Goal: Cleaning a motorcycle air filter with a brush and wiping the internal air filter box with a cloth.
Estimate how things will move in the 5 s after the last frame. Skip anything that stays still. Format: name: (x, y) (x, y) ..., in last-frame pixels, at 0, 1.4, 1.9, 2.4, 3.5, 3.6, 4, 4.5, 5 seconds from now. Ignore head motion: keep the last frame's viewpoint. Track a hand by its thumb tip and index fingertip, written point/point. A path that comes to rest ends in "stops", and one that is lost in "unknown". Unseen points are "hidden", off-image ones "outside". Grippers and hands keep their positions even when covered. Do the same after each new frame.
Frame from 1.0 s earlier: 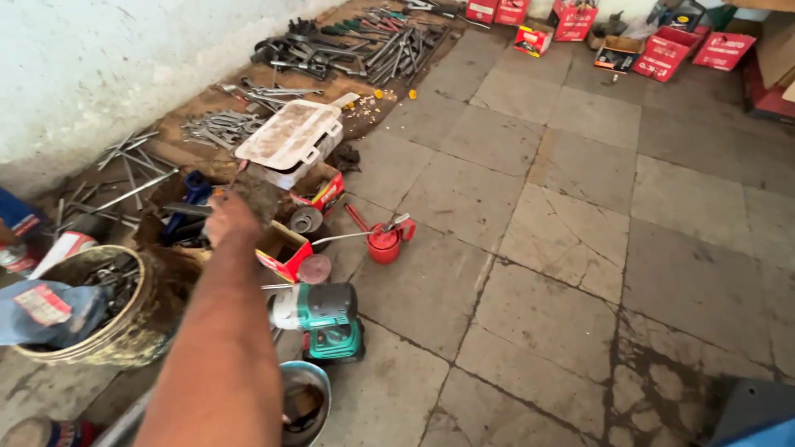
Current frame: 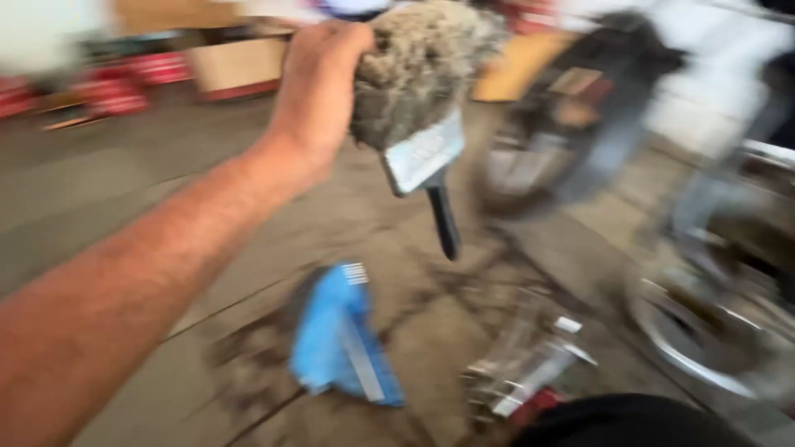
wide brush with black handle: (420, 118) hidden hidden outside outside outside outside outside outside
left hand: (370, 44)/(365, 66) outside outside outside outside outside outside outside outside

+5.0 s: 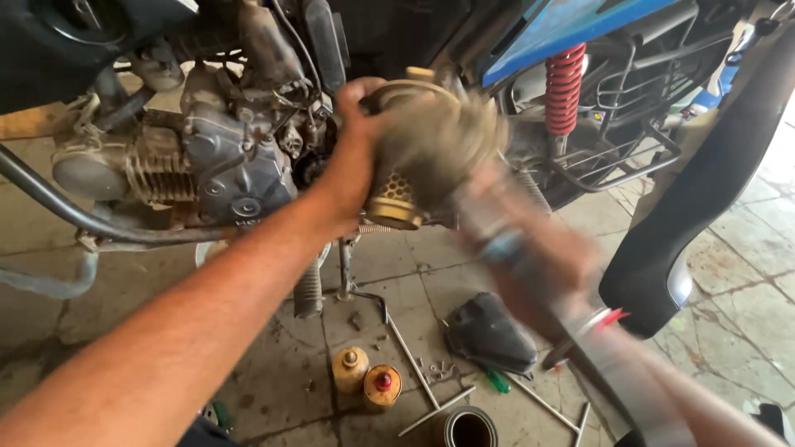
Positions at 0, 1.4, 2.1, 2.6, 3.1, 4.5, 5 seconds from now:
perforated metal filter core with cap: (400, 161) (382, 166) (393, 152) (403, 175) (407, 168) (418, 204) (394, 173)
wide brush with black handle: (478, 205) (497, 241) (494, 237) (533, 163) (479, 268) (590, 165) (504, 226)
left hand: (375, 85)/(389, 91) (373, 93)/(402, 129) (374, 97)/(381, 74) (397, 106)/(374, 78) (376, 86)/(426, 138) (441, 253)/(444, 181) (420, 215)/(419, 147)
right hand: (489, 217)/(509, 171) (472, 265)/(472, 212) (520, 270)/(513, 217) (521, 190)/(542, 144) (493, 295)/(479, 257) (567, 180)/(592, 120) (519, 232)/(529, 181)

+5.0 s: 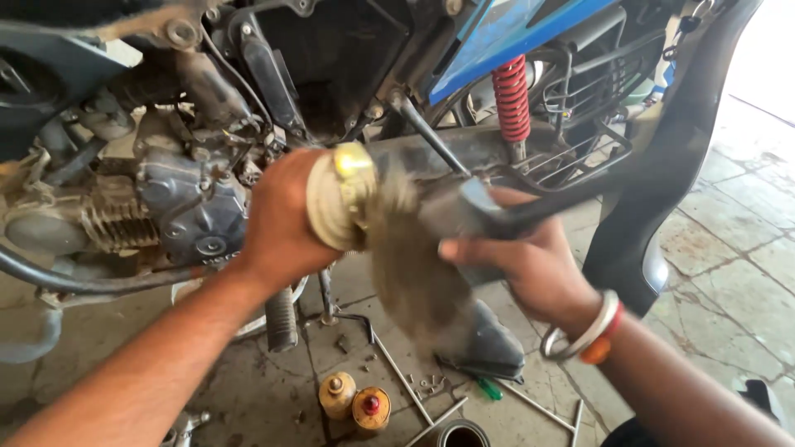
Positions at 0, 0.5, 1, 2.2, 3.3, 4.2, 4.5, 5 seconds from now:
yellow pleated air filter: (463, 436) (463, 436) (463, 436) (463, 436) (449, 351) (338, 223) (356, 204) (303, 198)
perforated metal filter core with cap: (339, 199) (345, 191) (354, 187) hidden hidden hidden hidden hidden
wide brush with black handle: (450, 236) (420, 275) (450, 267) (531, 204) (548, 186) (482, 208) (401, 256) (397, 239)
left hand: (371, 235)/(358, 171) (357, 223)/(334, 158) (364, 223)/(347, 159) unknown
right hand: (463, 240)/(468, 190) (418, 279)/(429, 249) (444, 292)/(453, 247) (527, 206)/(533, 175) (539, 187)/(540, 153) (453, 223)/(470, 189) (399, 274)/(425, 229) (401, 260)/(424, 215)

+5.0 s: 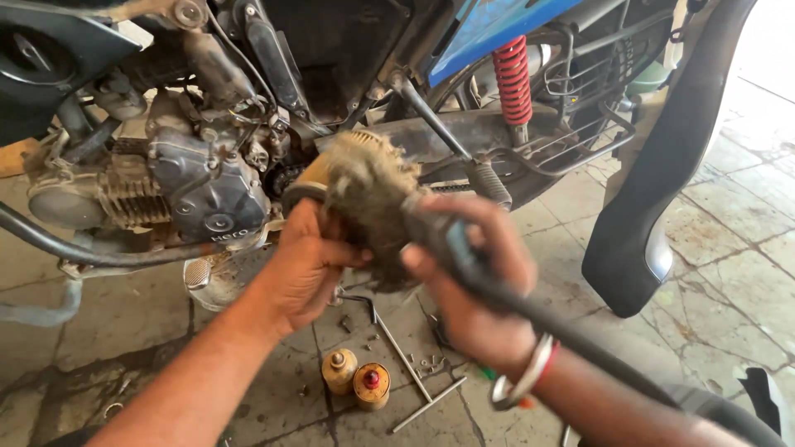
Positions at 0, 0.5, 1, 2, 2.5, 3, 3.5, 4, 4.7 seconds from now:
yellow pleated air filter: (329, 174) (327, 171) (337, 189) (349, 195) (332, 177) (334, 164) (309, 173) (317, 168) (325, 197)
wide brush with black handle: (420, 223) (513, 178) (482, 167) (445, 196) (462, 207) (396, 260) (503, 171) (405, 241) (485, 177)
left hand: (369, 254)/(374, 189) (329, 182)/(337, 166) (306, 181)/(338, 181) (390, 218)/(400, 195) (274, 157)/(328, 168) (284, 166)/(332, 172) (365, 185)/(356, 172) (317, 166)/(349, 171) (366, 185)/(379, 189)
right hand: (423, 245)/(449, 199) (494, 196)/(540, 150) (458, 196)/(473, 147) (429, 233)/(448, 204) (451, 237)/(472, 190) (400, 292)/(417, 274) (483, 199)/(529, 160) (413, 266)/(432, 236) (472, 213)/(509, 168)

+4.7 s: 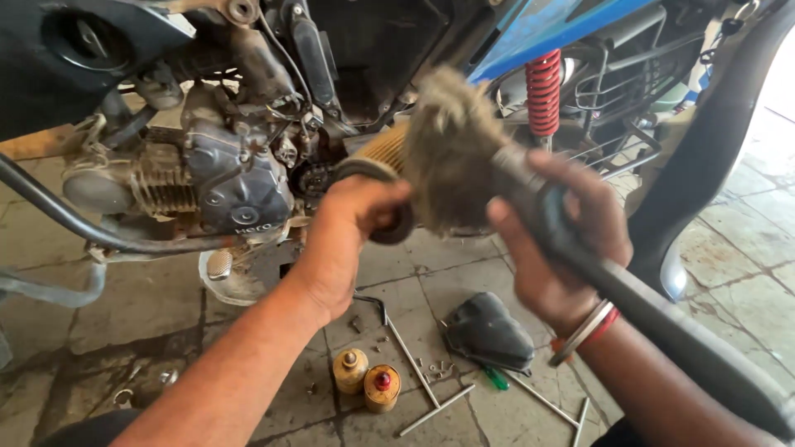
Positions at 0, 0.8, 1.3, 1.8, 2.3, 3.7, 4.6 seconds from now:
yellow pleated air filter: (383, 174) (377, 153) (365, 155) (396, 164) (374, 167) (316, 210) (370, 207)
wide brush with black handle: (509, 176) (492, 187) (451, 197) (535, 154) (457, 218) (434, 312) (455, 321)
left hand: (389, 180)/(400, 186) (328, 140)/(369, 143) (406, 205)/(409, 170) (341, 154)/(373, 166) (327, 155)/(368, 146) (267, 150)/(280, 163) (336, 143)/(337, 185)
right hand: (494, 212)/(535, 167) (479, 213)/(509, 169) (438, 242)/(467, 203) (508, 176)/(549, 141) (454, 243)/(483, 204) (437, 330)/(409, 283) (447, 329)/(426, 297)

